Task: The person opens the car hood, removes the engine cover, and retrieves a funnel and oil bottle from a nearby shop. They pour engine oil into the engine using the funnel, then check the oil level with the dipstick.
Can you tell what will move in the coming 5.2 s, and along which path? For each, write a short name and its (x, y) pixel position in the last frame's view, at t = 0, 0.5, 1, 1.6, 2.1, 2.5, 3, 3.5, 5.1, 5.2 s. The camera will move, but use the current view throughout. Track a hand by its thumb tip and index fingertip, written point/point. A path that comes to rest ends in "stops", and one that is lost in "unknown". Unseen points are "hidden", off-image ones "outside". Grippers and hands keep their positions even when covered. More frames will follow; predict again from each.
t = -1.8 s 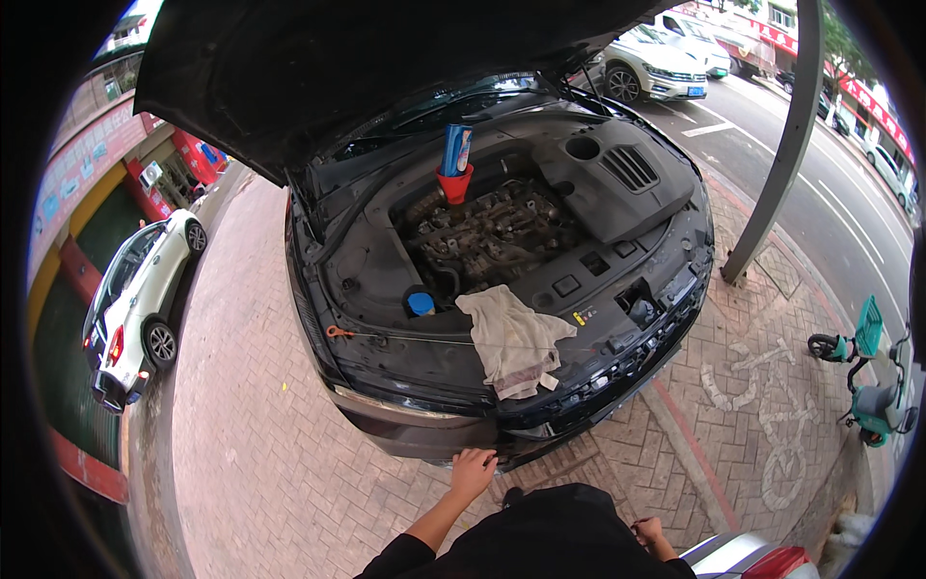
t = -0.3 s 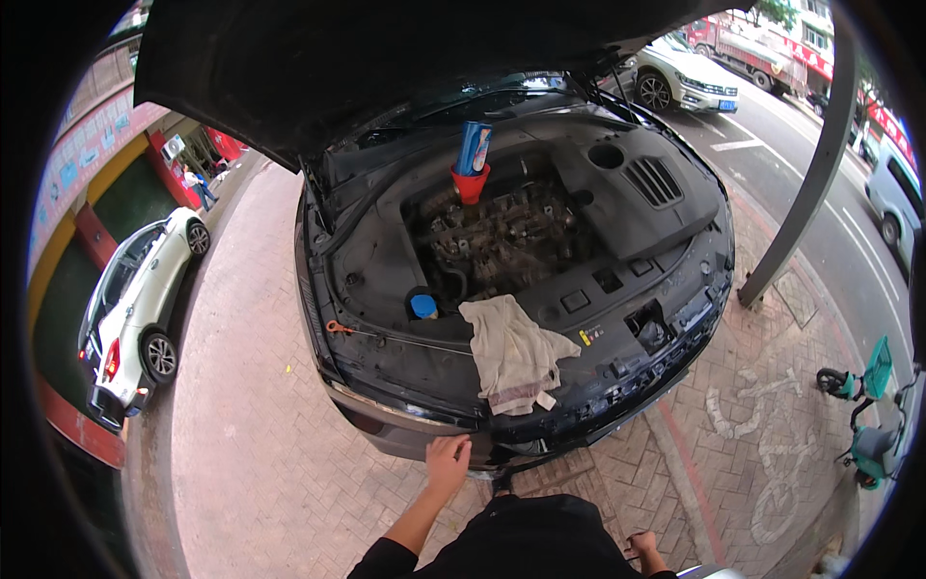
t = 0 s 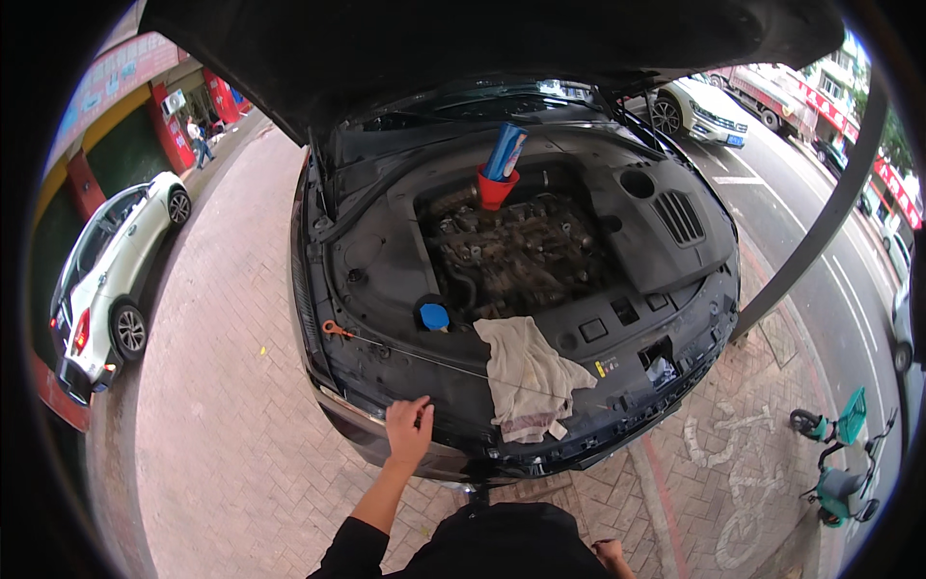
blue oil bottle: (505, 153) (505, 153) (505, 153) (505, 153) (505, 153) (508, 148) (517, 155) (533, 123) (536, 156) (535, 158)
red plastic funnel: (496, 190) (496, 190) (496, 190) (496, 190) (496, 190) (496, 190) (498, 189) (503, 177) (492, 171) (491, 171)
left hand: (432, 409)/(428, 401) (423, 381)/(418, 372) (427, 378)/(423, 368) (430, 375)/(425, 366) (436, 333)/(429, 318) (485, 236)/(468, 216) (502, 213)/(484, 200) (506, 203)/(489, 189) (500, 199)/(480, 188) (499, 200)/(479, 189)
right hand: (591, 546)/(593, 546) (579, 535)/(579, 534) (572, 526)/(573, 520) (580, 521)/(576, 519) (649, 363)/(651, 352) (524, 166)/(506, 153) (517, 156)/(512, 154) (541, 133)/(527, 124) (549, 175)/(556, 150) (548, 178)/(555, 153)

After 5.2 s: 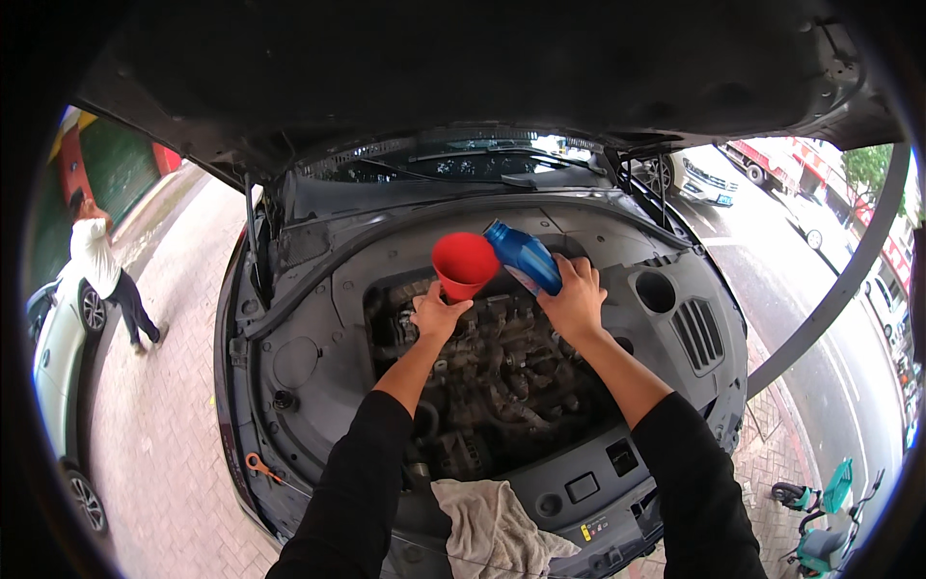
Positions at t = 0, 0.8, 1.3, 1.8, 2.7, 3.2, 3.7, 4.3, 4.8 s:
blue oil bottle: (527, 258) (565, 387) outside outside outside outside outside stops
red plastic funnel: (463, 268) (473, 230) outside outside outside stops
dipstick with orange handle: (295, 491) (295, 491) (295, 491) (295, 491) (295, 491) (295, 491) (295, 491) (295, 491) (406, 522)
left hand: (472, 306)/(447, 287) (500, 284)/(485, 255) outside/(645, 564) outside outside outside outside (399, 560)/(398, 553) (273, 478)/(276, 464)
right hand: (543, 295)/(557, 258) (571, 419)/(594, 388) outside outside outside outside outside outside (496, 544)/(483, 520)

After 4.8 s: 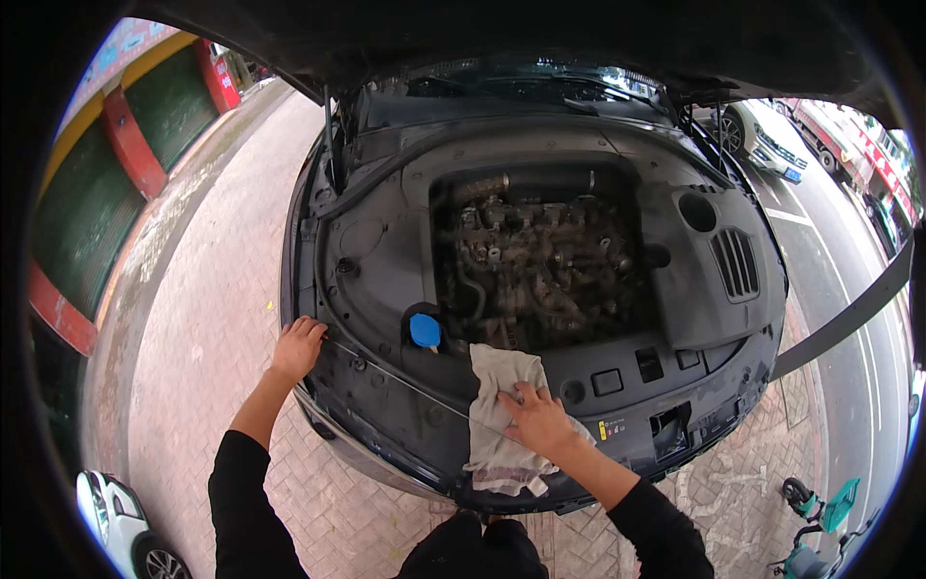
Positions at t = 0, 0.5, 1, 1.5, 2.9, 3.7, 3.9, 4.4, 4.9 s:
dipstick with orange handle: (434, 401) (419, 383) (366, 340) (324, 345) (349, 228) (377, 204) (379, 203) (382, 204) hidden
off-white cloth rag: (512, 418) (577, 316) (535, 263) (551, 274) (567, 405) stops
left hand: (318, 342)/(324, 328) (314, 349)/(316, 341) (315, 324)/(322, 315) (243, 320)/(243, 309) (142, 247)/(157, 223) (198, 170)/(225, 154) (197, 170)/(226, 156) (208, 170)/(240, 153) (441, 185)/(450, 179)
right hand: (513, 428)/(505, 399) (577, 288)/(579, 268) (532, 253)/(531, 243) (569, 263)/(560, 243) (421, 243)/(416, 244) (428, 240)/(424, 239) (430, 240)/(426, 238) (431, 243)/(427, 242) (483, 285)/(476, 283)

